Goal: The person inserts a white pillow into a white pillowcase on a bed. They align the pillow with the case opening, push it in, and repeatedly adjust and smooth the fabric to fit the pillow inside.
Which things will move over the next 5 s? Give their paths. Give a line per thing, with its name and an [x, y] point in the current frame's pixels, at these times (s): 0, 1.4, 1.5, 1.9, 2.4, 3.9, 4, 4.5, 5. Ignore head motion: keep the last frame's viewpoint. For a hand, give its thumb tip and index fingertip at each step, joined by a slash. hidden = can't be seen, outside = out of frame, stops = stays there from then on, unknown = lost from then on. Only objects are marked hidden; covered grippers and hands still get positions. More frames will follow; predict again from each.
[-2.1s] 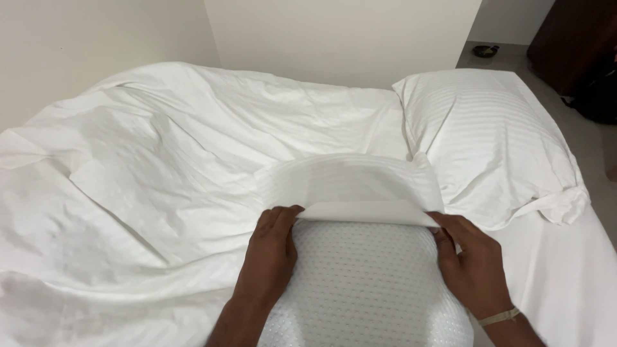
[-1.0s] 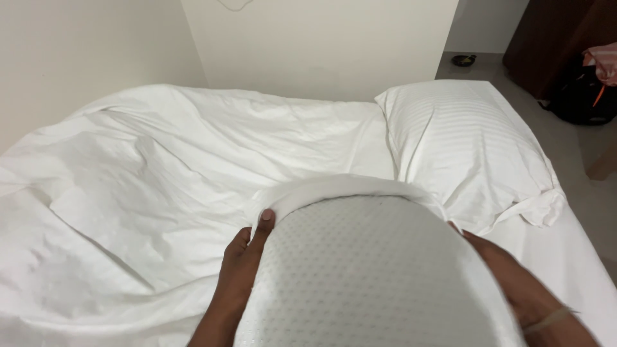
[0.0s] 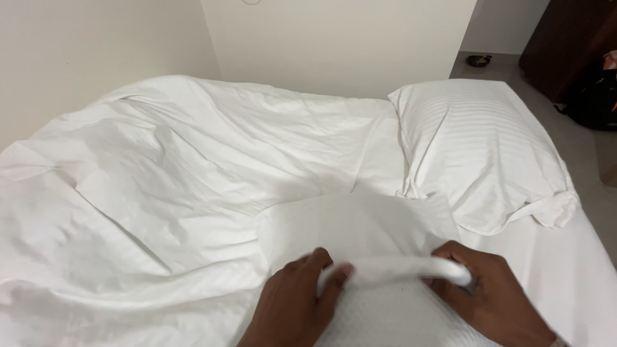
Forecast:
white dotted pillow: [381, 313] [381, 312] [384, 311] [384, 309] [385, 311] [390, 301] [371, 305] [387, 303] [386, 314]
white pillowcase: [362, 234] [366, 229] [368, 228] [368, 224] [367, 230] [366, 223] [358, 225] [367, 222] [373, 232]
left hand: [345, 273]/[327, 273] [282, 298]/[264, 295] [278, 299]/[266, 298] [268, 271]/[275, 244] [291, 277]/[274, 253] [332, 263]/[333, 232] [329, 262]/[327, 230] [336, 259]/[334, 241] [288, 275]/[286, 239]
right hand: [431, 286]/[427, 269] [480, 274]/[469, 286] [482, 284]/[479, 298] [481, 277]/[459, 271] [500, 250]/[488, 250] unknown

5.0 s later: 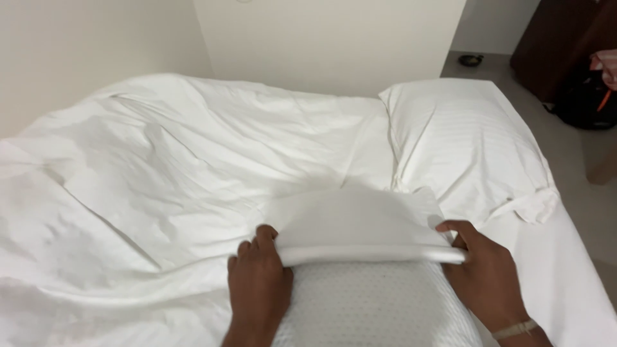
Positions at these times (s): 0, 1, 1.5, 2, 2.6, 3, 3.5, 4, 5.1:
white dotted pillow: [368, 304] [364, 300] [365, 297] [369, 289] [366, 286] [372, 291] [362, 289] [364, 294] [368, 292]
white pillowcase: [357, 226] [353, 219] [358, 214] [359, 214] [357, 210] [356, 214] [350, 217] [348, 217] [352, 213]
left hand: [274, 267]/[272, 233] [253, 262]/[258, 245] [248, 234]/[242, 247] [286, 244]/[272, 226] [307, 241]/[313, 223] [323, 251]/[311, 240] [309, 244]/[287, 251] [270, 258]/[263, 250] [278, 267]/[284, 242]
right hand: [440, 254]/[440, 227] [457, 259]/[443, 256] [464, 249]/[443, 239] [465, 248]/[459, 229] [415, 232]/[411, 223] [421, 228]/[415, 229] [426, 225]/[424, 231] [431, 238]/[432, 244] [445, 254]/[427, 254]

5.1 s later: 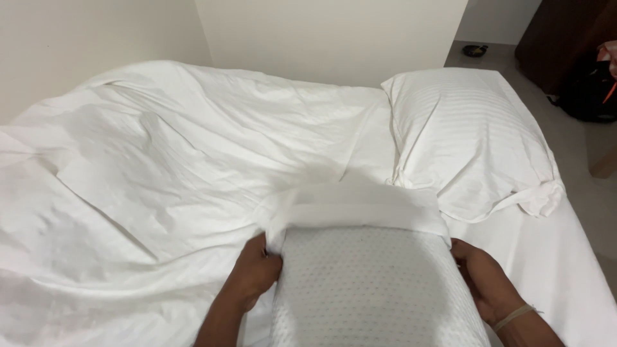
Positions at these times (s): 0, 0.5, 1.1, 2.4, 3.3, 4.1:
white dotted pillow: [371, 286] [372, 281] [364, 273] [366, 278] [374, 281] [374, 276]
left hand: [280, 261]/[286, 236] [270, 251]/[273, 242] [288, 238]/[283, 197] [282, 244]/[280, 210] [330, 251]/[322, 233] [299, 225]/[304, 224]
right hand: [450, 248]/[432, 249] [471, 218]/[446, 214] [440, 238]/[437, 216] [440, 236]/[440, 204] [421, 230]/[413, 236] [456, 216]/[449, 228]

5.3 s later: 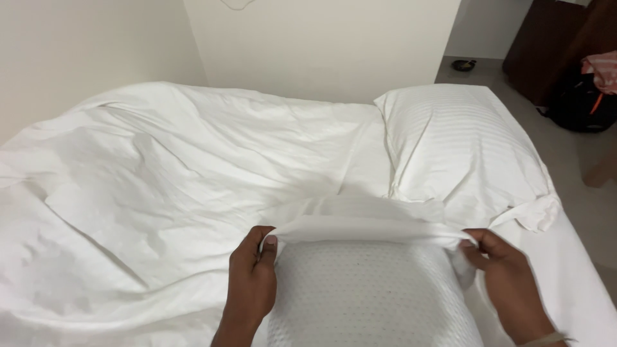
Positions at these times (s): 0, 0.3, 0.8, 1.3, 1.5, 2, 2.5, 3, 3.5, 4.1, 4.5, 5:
white pillowcase: [361, 220] [356, 230] [351, 223] [358, 227] [357, 227] [353, 222] [353, 220] [356, 214] [353, 216] [353, 222] [348, 223] [353, 221]
left hand: [270, 240]/[280, 237] [268, 254]/[267, 270] [257, 276]/[259, 277] [257, 282]/[268, 278] [253, 303]/[252, 289] [270, 288]/[257, 257] [268, 244]/[273, 220] [272, 243]/[272, 220] [280, 244]/[286, 228] [306, 262]/[293, 244] [303, 254]/[298, 256] [283, 238]/[290, 251]
right hand: [467, 247]/[461, 241] [468, 247]/[450, 249] [457, 265]/[459, 268] [476, 255]/[456, 245] [465, 239]/[449, 243] [470, 241]/[460, 233] [441, 247]/[431, 221] [444, 242]/[442, 219] [427, 243]/[419, 223] [438, 233]/[426, 237] [428, 241]/[428, 242] [441, 232]/[433, 240]

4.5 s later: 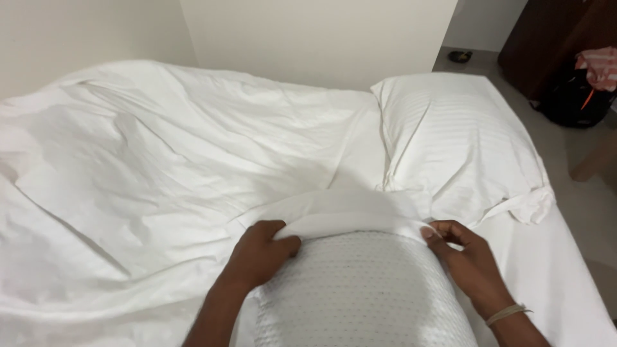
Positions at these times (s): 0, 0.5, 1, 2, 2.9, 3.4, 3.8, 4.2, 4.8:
white dotted pillow: [359, 289] [358, 278] [362, 282] [360, 276] [363, 270] [357, 271] stops
white pillowcase: [345, 211] [350, 209] [350, 202] [349, 199] [354, 202] [354, 199] [350, 200] stops
left hand: [298, 242]/[293, 244] [277, 226]/[284, 239] [248, 271]/[241, 264] [253, 260]/[255, 260] [286, 242]/[277, 209] [257, 222]/[257, 197] [266, 230]/[261, 202] [275, 224]/[280, 206] [282, 228]/[284, 211]
right hand: [427, 231]/[426, 232] [440, 222]/[431, 230] [442, 250]/[448, 253] [444, 251]/[430, 246] [438, 232]/[438, 218] [449, 220]/[451, 202] [435, 223]/[436, 200] [444, 214]/[442, 196] [430, 222]/[429, 208]

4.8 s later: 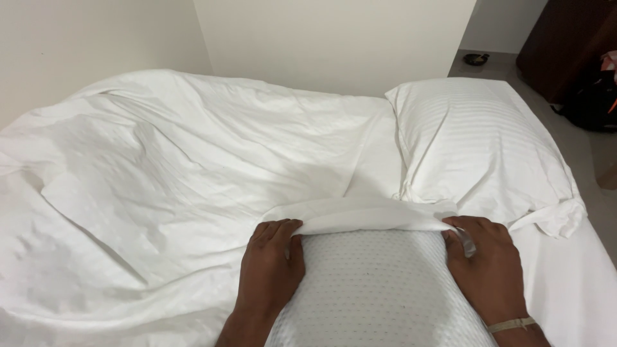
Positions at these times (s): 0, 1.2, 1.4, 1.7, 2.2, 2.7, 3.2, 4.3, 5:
white dotted pillow: [374, 288] [368, 285] [371, 285] [372, 285] [384, 290] [380, 284] [379, 285] [376, 277] [378, 273]
white pillowcase: [364, 214] [358, 215] [359, 214] [361, 213] [370, 216] [371, 207] [371, 202] [373, 196] [371, 203]
left hand: [295, 239]/[297, 222] [281, 249]/[276, 248] [280, 259]/[261, 271] [274, 265]/[276, 271] [263, 253]/[277, 249] [288, 254]/[270, 235] [277, 242]/[272, 240] [298, 237]/[288, 200] [294, 228]/[296, 210]
right hand: [449, 236]/[448, 221] [446, 234]/[452, 255] [451, 238]/[462, 262] [454, 251]/[451, 263] [467, 246]/[458, 236] [464, 247]/[453, 251] [450, 248]/[443, 234] [446, 235]/[445, 218] [454, 238]/[454, 233]

